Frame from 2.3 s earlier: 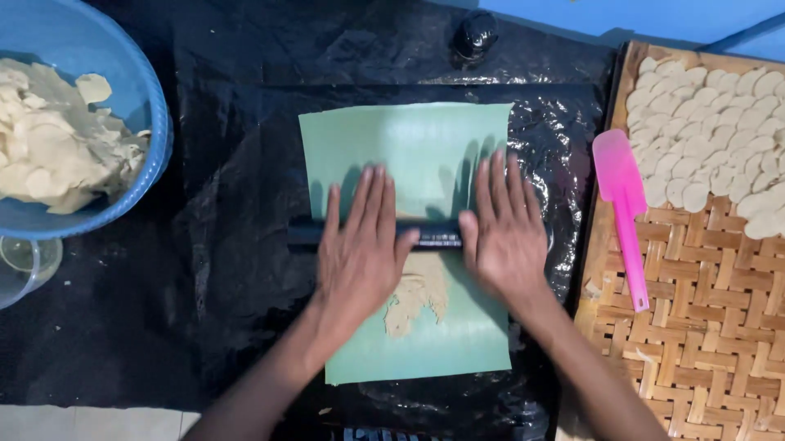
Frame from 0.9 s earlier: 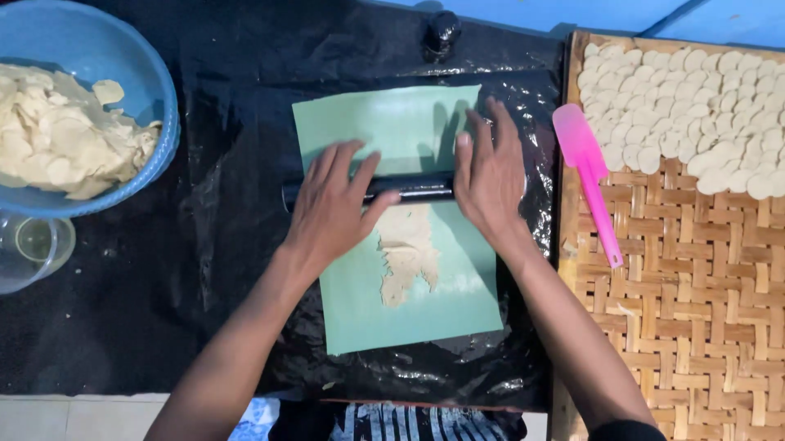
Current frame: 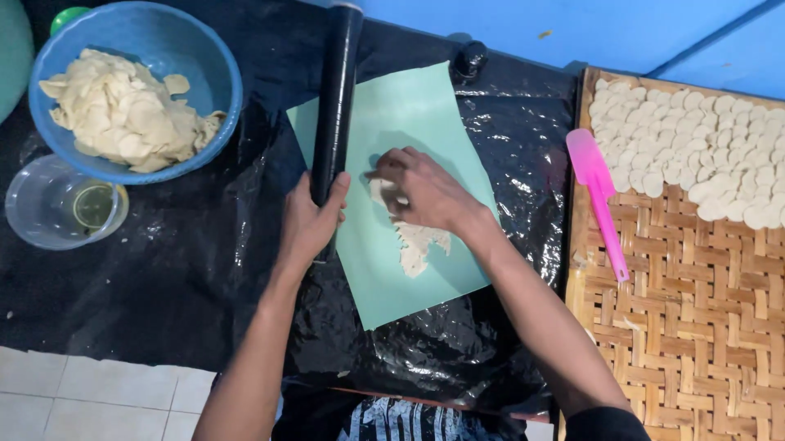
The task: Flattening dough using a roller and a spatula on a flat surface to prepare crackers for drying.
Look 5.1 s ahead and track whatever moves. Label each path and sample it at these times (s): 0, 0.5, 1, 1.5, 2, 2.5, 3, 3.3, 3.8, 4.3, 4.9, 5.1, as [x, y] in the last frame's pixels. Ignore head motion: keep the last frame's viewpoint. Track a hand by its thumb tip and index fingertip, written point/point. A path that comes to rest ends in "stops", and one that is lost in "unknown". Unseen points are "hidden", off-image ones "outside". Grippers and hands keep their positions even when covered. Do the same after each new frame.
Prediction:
black rolling pin: [335, 113] [331, 125] [403, 181] [426, 226] [429, 202] [425, 213] [428, 228] [431, 204] [429, 153] [444, 174] [432, 195] [431, 223]
green plastic sheet: [397, 194] [397, 194] [398, 197] [414, 197] [414, 197] [414, 197] [414, 197] [414, 197] [414, 197] [430, 198] [425, 172] [426, 180]
flattened dough piece: [413, 227] [411, 224] [415, 228] [415, 228] [415, 228] [415, 228] [415, 228] [415, 228] [415, 228] [426, 217] [422, 195] [425, 194]
left hand: [346, 175]/[335, 185] [350, 176]/[335, 188] [374, 209]/[362, 167] [401, 249]/[404, 207] [414, 175]/[391, 131] [415, 197]/[386, 151] [417, 225]/[395, 177] [426, 168]/[407, 115] [433, 75]/[418, 41] [416, 193]/[416, 155] [414, 142]/[382, 91] [397, 203]/[384, 156]
right hand: [396, 202]/[367, 176] [424, 205]/[411, 193] [489, 253]/[503, 224] [457, 226]/[474, 186] [454, 159]/[468, 118] [448, 179]/[464, 137] [451, 220]/[476, 174] [449, 192]/[469, 152] [461, 98]/[474, 72] [475, 107]/[482, 103] [454, 156]/[499, 114] [458, 214]/[487, 178]

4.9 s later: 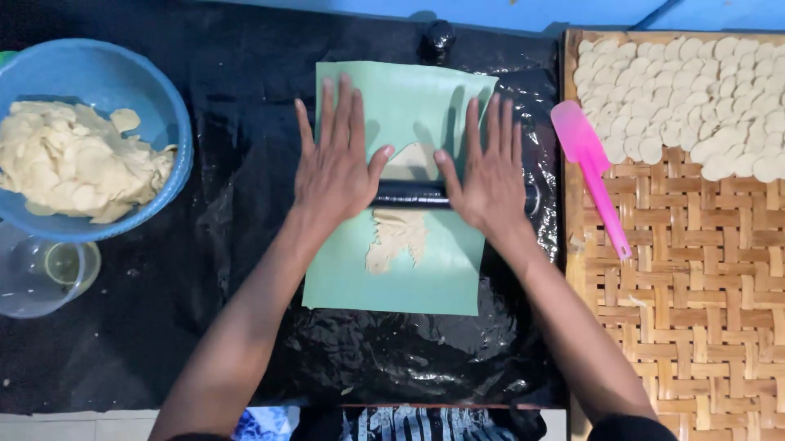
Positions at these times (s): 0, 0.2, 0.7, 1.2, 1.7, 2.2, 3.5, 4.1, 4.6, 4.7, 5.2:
black rolling pin: [420, 195] [422, 225] [433, 222] [437, 187] [427, 180] [425, 213] [431, 218] [431, 232] [434, 221] [435, 215] [439, 249]
green plastic sheet: [400, 189] [403, 193] [409, 187] [416, 152] [406, 168] stops
flattened dough piece: [400, 213] [405, 207] [411, 203] [414, 166] [410, 194] stops
left hand: [391, 142]/[349, 91] [383, 209]/[361, 161] [396, 246]/[374, 194] [392, 209]/[388, 172] [403, 138]/[379, 99] [379, 191]/[358, 143] [379, 235]/[374, 207] [390, 211]/[369, 160] [394, 197]/[368, 152] [396, 184]/[367, 137] [402, 248]/[371, 198]
right hand: [437, 151]/[480, 97] [450, 211]/[476, 167] [453, 238]/[483, 192] [457, 203]/[479, 162] [463, 125]/[483, 97] [455, 190]/[486, 145] [473, 181]/[479, 172] [461, 209]/[484, 164] [463, 193]/[490, 154] [463, 183]/[487, 141] [464, 254]/[490, 208]

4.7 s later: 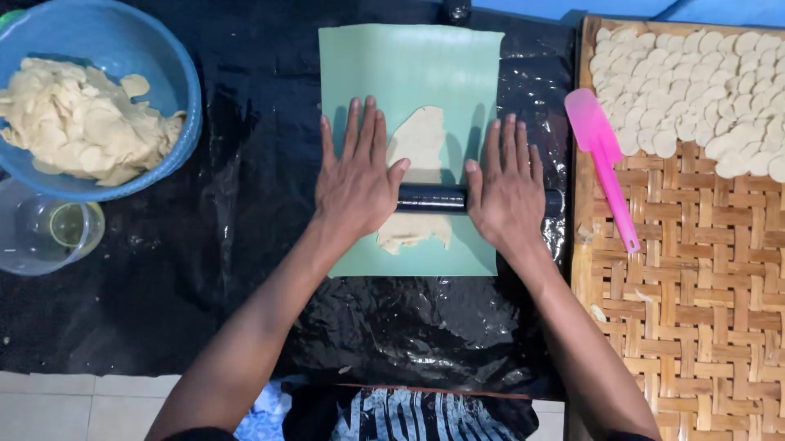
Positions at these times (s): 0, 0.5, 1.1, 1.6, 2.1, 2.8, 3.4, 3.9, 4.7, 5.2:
black rolling pin: [442, 198] [444, 232] [442, 230] [442, 217] [448, 235] [446, 237] [443, 198] [444, 235] [450, 256] [441, 229]
left hand: [403, 164]/[376, 116] [407, 229]/[378, 177] [404, 224]/[377, 174] [403, 221]/[376, 171] [403, 249]/[383, 199] [377, 243]/[390, 212] [412, 196]/[392, 141] [393, 257]/[374, 206] [383, 283]/[387, 243] [399, 221]/[369, 173]
right hand: [471, 166]/[497, 125] [469, 239]/[498, 193] [464, 236]/[494, 191] [463, 226]/[491, 180] [470, 250]/[494, 206] [455, 275]/[487, 225] [469, 155]/[488, 130] [471, 242]/[498, 199] [472, 270]/[491, 240] [459, 215]/[472, 175]

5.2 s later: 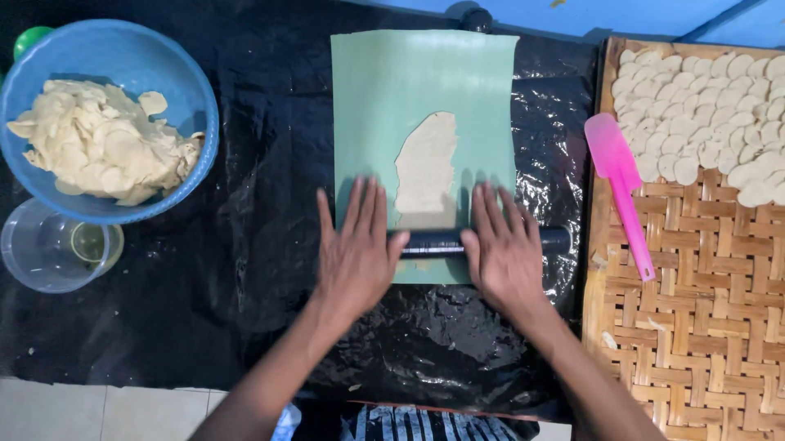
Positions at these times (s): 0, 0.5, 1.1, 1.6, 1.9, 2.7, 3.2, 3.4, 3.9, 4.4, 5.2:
black rolling pin: [449, 243] [449, 277] [446, 216] [449, 280] [440, 251] [407, 206] [408, 137] [397, 121] [362, 87] [280, 141] [217, 153]
pink spatula: [621, 192] [621, 192] [621, 192] [621, 192] [621, 192] [621, 192] [621, 192] [621, 192] [621, 192] [596, 190] [375, 204]
left hand: [406, 234]/[376, 186] [402, 311]/[382, 266] [406, 176]/[373, 123] [392, 298]/[388, 260] [391, 283]/[376, 241] [368, 236]/[366, 188] [376, 96]/[342, 42] [374, 68]/[335, 15] [334, 160]/[296, 125] [284, 213]/[242, 177] [300, 260]/[279, 227]
right hand: [468, 229]/[482, 186] [466, 305]/[488, 263] [460, 182]/[483, 135] [461, 317]/[484, 276] [466, 298]/[466, 274] [437, 215]/[443, 169] [423, 79]/[446, 22] [424, 27]/outside [545, 92]/[551, 82] [577, 220]/[600, 206] [417, 238]/[422, 215]

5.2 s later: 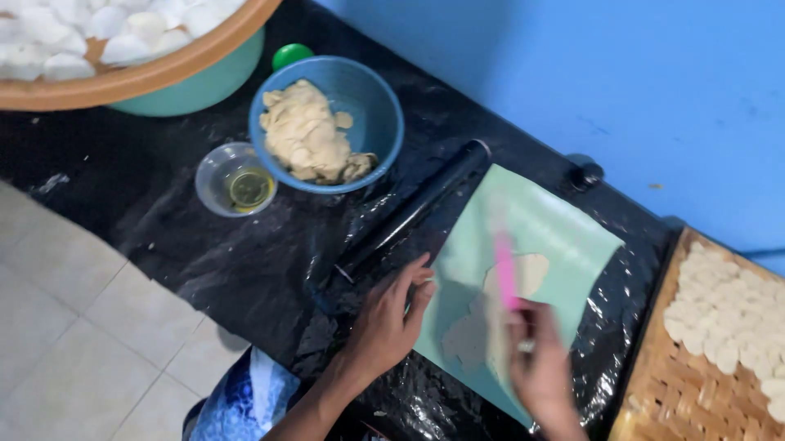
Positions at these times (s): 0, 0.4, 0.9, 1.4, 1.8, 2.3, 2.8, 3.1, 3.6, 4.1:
pink spatula: [505, 276] [308, 226] [303, 155] [306, 149] [304, 157] [278, 157] [290, 166] [293, 167] [303, 170] [306, 169]
left hand: [431, 287]/[424, 257] [310, 215]/[307, 218] [341, 142]/[345, 141] [326, 138]/[324, 138] [320, 143]/[322, 149] [295, 149]/[295, 153] [324, 152]/[312, 160] [331, 146]/[319, 158] [336, 154]/[318, 168] [339, 154]/[327, 165]
right hand: [512, 321]/[521, 305] [377, 211]/[395, 202] [352, 149]/[354, 146] [348, 150]/[352, 145] [349, 151]/[355, 145] [355, 154]/[357, 145] [349, 161]/[358, 137] stops

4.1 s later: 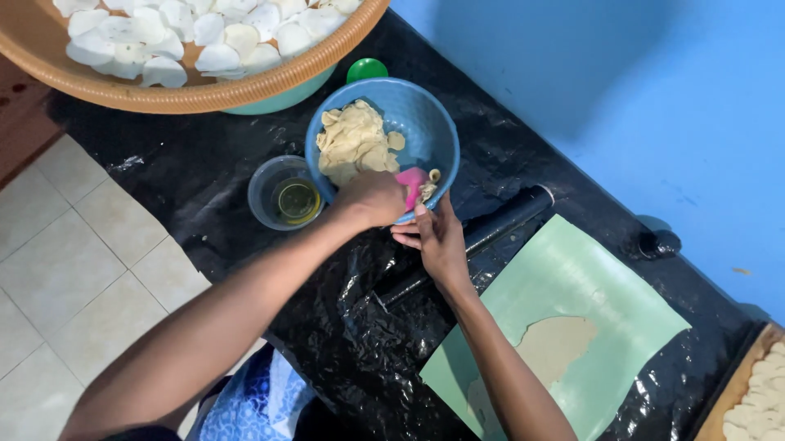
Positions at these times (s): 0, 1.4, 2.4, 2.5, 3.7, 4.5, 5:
black rolling pin: [467, 244] [467, 244] [467, 244] [467, 244] [496, 249] [503, 280] [586, 346]
green plastic sheet: [552, 336] [552, 336] [552, 336] [552, 336] [611, 364] [599, 324] [599, 324]
pink spatula: [370, 200] [411, 240] [406, 192] [427, 195] [446, 205] stops
small dough lump: hidden [460, 219] [627, 360] [667, 418] [604, 421] [621, 386] [594, 424]
left hand: [407, 194]/[392, 201] [416, 246]/[408, 245] [437, 197]/[420, 172] [489, 224]/[476, 192] [485, 286]/[482, 246] [494, 339]/[480, 297] [540, 386]/[552, 336]
right hand: [420, 204]/[434, 178] [439, 222]/[459, 208] [623, 368]/[639, 353] [669, 428]/[686, 412] outside [623, 400]/[630, 380] outside/[594, 420]

